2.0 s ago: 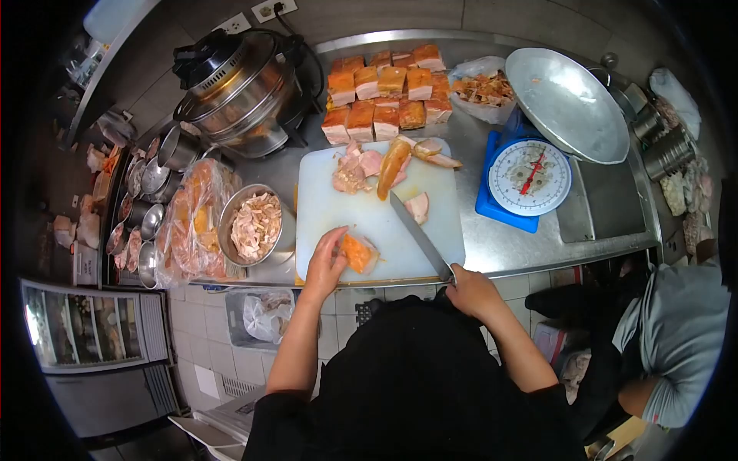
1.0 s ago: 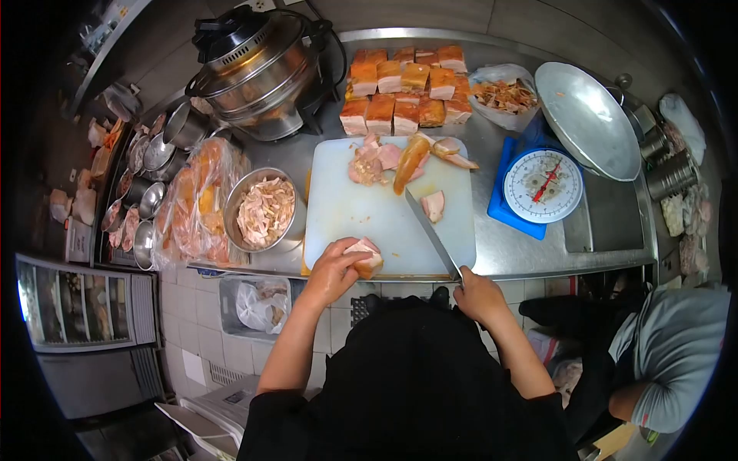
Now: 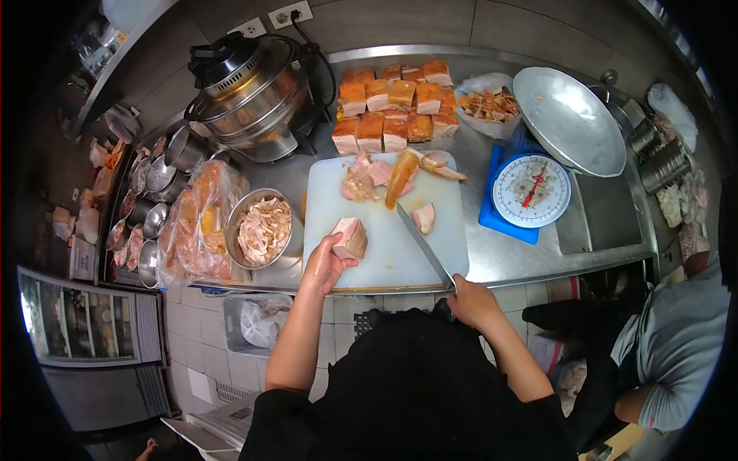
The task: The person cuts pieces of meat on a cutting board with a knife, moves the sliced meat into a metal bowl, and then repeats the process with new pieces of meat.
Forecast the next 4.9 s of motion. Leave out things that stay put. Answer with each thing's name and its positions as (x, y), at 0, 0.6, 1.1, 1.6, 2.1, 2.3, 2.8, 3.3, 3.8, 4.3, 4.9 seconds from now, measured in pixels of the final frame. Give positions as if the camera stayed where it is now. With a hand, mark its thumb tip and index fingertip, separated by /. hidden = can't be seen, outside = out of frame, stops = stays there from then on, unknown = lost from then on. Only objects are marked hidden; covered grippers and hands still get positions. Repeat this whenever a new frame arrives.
steel cleaver: (428, 249) (426, 251) (425, 259) (390, 277) (393, 278) (387, 273) (378, 254) (379, 256) (384, 261) (408, 247) (405, 246)
pork belly cube with orange skin: (351, 239) (362, 257) (366, 260) (363, 256) (364, 256) (364, 256) (364, 257) (364, 258) (363, 260) (364, 260) (322, 184)
thin pink meat slice: hidden hidden hidden hidden hidden hidden hidden hidden (374, 250) (398, 229) (398, 232)
left hand: (337, 230)/(351, 226) (356, 250)/(349, 253) (359, 253)/(360, 241) (360, 255)/(358, 244) (361, 255)/(360, 244) (362, 254)/(360, 244) (364, 253)/(362, 243) (361, 254)/(360, 243) (360, 252)/(358, 243) (361, 258)/(356, 247) (328, 188)/(323, 166)
right hand: (451, 296)/(456, 286) (451, 295)/(454, 287) (450, 304)/(452, 294) (424, 331)/(429, 319) (426, 326)/(429, 318) (419, 326)/(422, 314) (409, 304)/(410, 295) (408, 304)/(409, 296) (409, 303)/(409, 295) (433, 288)/(434, 277) (432, 291)/(434, 278)

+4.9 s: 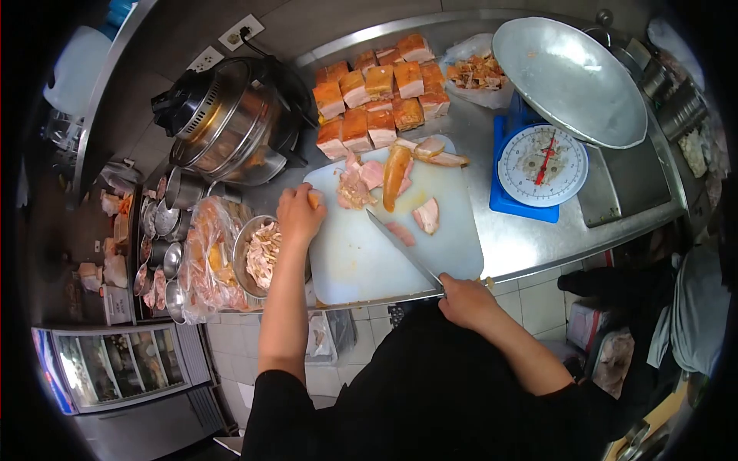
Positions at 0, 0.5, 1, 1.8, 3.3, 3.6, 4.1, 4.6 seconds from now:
steel cleaver: (408, 254) (459, 241) (477, 246) (480, 247) (457, 261) (456, 259) (447, 257) (461, 268)
small wedge of pork: (427, 216) (427, 216) (427, 216) (428, 214) (403, 234) (404, 230) stops
left hand: (320, 204)/(309, 182) (391, 246)/(392, 226) (401, 237)/(397, 224) (434, 226)/(426, 200) (401, 250)/(398, 242) (400, 246)/(397, 240) (404, 248)/(402, 243) (397, 245)/(395, 239)
right hand: (443, 299)/(445, 282) (479, 307)/(487, 286) (491, 302)/(500, 285) (493, 300)/(500, 285) (493, 298)/(502, 295) (494, 289)/(505, 284) (483, 283)/(492, 276) (497, 305)/(502, 301)

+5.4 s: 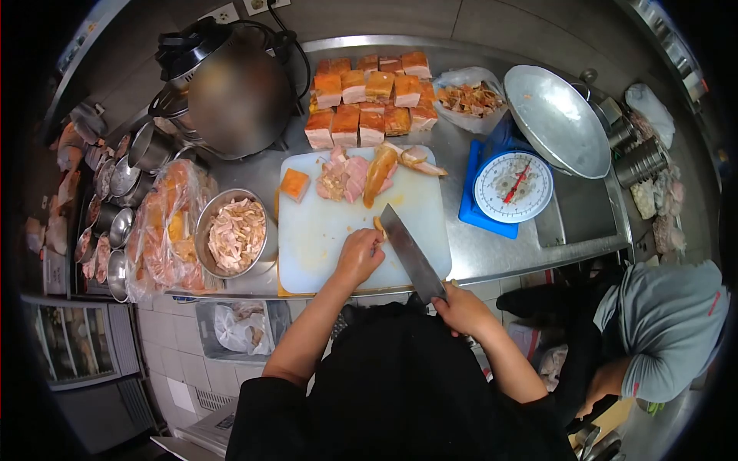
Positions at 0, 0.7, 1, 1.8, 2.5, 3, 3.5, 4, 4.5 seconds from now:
steel cleaver: (414, 258) (397, 250) (377, 262) (444, 245) (445, 245) (445, 250) (411, 248) (403, 249) (409, 247)
small wedge of pork: (391, 224) (392, 227) (392, 227) (392, 227) (392, 227) (376, 234) (365, 240) (370, 247) (382, 241)
thin strip of pork skin: (378, 227) (354, 242) (350, 241) (377, 209) hidden hidden hidden hidden hidden
left hand: (378, 247)/(379, 239) (337, 245)/(332, 239) (336, 246)/(331, 239) (379, 207)/(373, 200) (431, 138)/(432, 136) (376, 240)/(372, 229) (363, 237)/(357, 231) (369, 253)/(364, 243) (378, 245)/(376, 235)
right hand: (434, 297)/(439, 294) (421, 289)/(428, 284) (407, 297)/(415, 292) (453, 285)/(454, 286) (454, 285)/(455, 290) (456, 301)/(451, 284) (440, 294)/(441, 285) (436, 298)/(444, 289) (440, 297)/(448, 287)

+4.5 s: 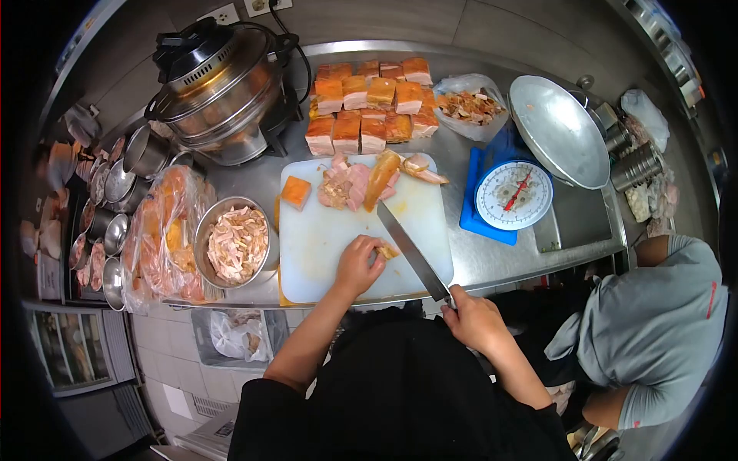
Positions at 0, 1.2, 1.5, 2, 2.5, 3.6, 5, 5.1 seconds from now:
steel cleaver: (415, 257) (408, 249) (413, 266) (387, 250) (442, 238) (412, 249) (352, 236) (351, 237)
small wedge of pork: (386, 250) (384, 248) (382, 253) (385, 243) (389, 243) (372, 260) stops
left hand: (382, 254)/(380, 244) (382, 256)/(380, 246) (382, 257)/(379, 247) (382, 259)/(376, 252) (391, 247)/(383, 229) (376, 272)/(368, 258) stops
right hand: (446, 306)/(454, 296) (439, 293)/(443, 282) (447, 308)/(451, 295) (419, 290)/(421, 281) (461, 282)/(464, 276) (447, 286)/(448, 275) (390, 270)/(390, 261) (389, 272)/(392, 260)

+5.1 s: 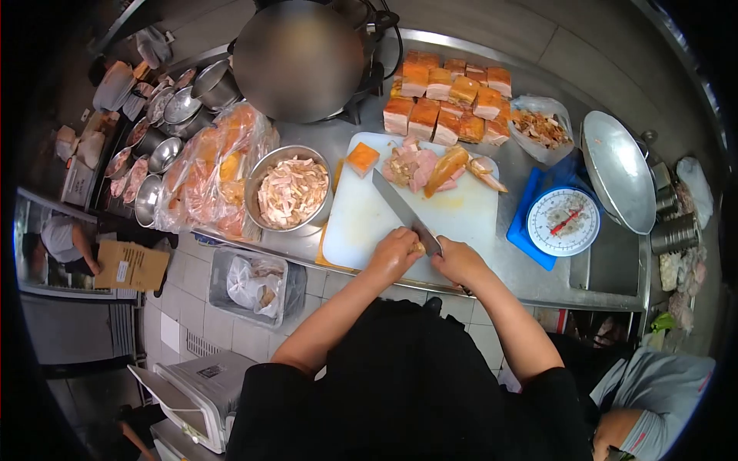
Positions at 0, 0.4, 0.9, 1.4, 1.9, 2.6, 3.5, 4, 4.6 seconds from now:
steel cleaver: (407, 214) (408, 216) (408, 222) (403, 218) (401, 218) (406, 211) (398, 267) (432, 260) (486, 274)
small wedge of pork: (416, 245) (418, 245) (426, 238) (425, 237) (424, 236) hidden hidden (305, 170) hidden
left hand: (419, 253)/(415, 238) (413, 255)/(411, 243) (411, 254)/(411, 245) (410, 256)/(409, 247) (407, 253)/(409, 246) (407, 249)/(409, 245) (381, 205)/(372, 187) (313, 161)/(287, 147) (488, 168)/(489, 164)
right hand: (434, 258)/(438, 248) (445, 257)/(446, 243) (439, 264)/(439, 247) (431, 264)/(434, 249) (431, 262)/(432, 244) (430, 255)/(429, 238) (406, 302)/(405, 294) (453, 315)/(454, 305) (490, 324)/(492, 319)

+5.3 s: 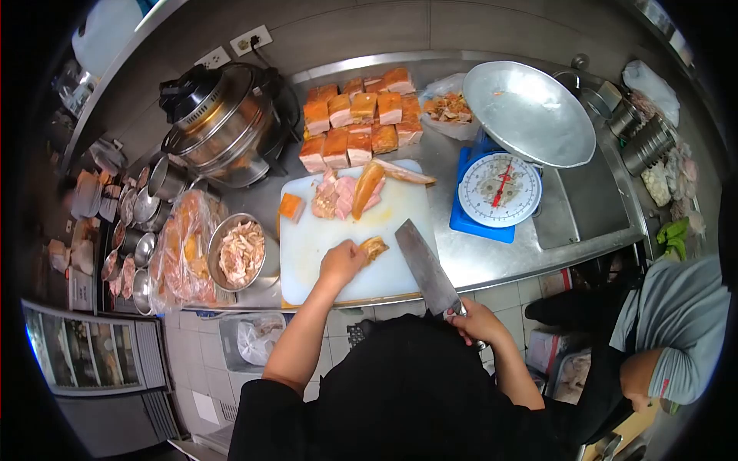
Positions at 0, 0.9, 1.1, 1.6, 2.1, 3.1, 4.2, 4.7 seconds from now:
steel cleaver: (428, 271) (418, 286) (416, 289) (406, 284) (432, 255) (438, 259) (432, 263) (428, 267)
browned pork offcut: (371, 248) (380, 256) (380, 255) (379, 256) (387, 255) stops
left hand: (363, 246)/(358, 251) (379, 267)/(377, 260) (380, 267)/(379, 262) (381, 269)/(379, 261) (361, 253)/(356, 242) (383, 255)/(397, 247) (357, 253)/(356, 247) (372, 258)/(377, 245)
right hand: (449, 318)/(450, 311) (443, 336)/(448, 330) (442, 339)/(448, 333) (426, 329)/(432, 321) (442, 308)/(448, 301) (449, 307)/(452, 303) (451, 301)/(453, 298) (448, 304)/(449, 304)

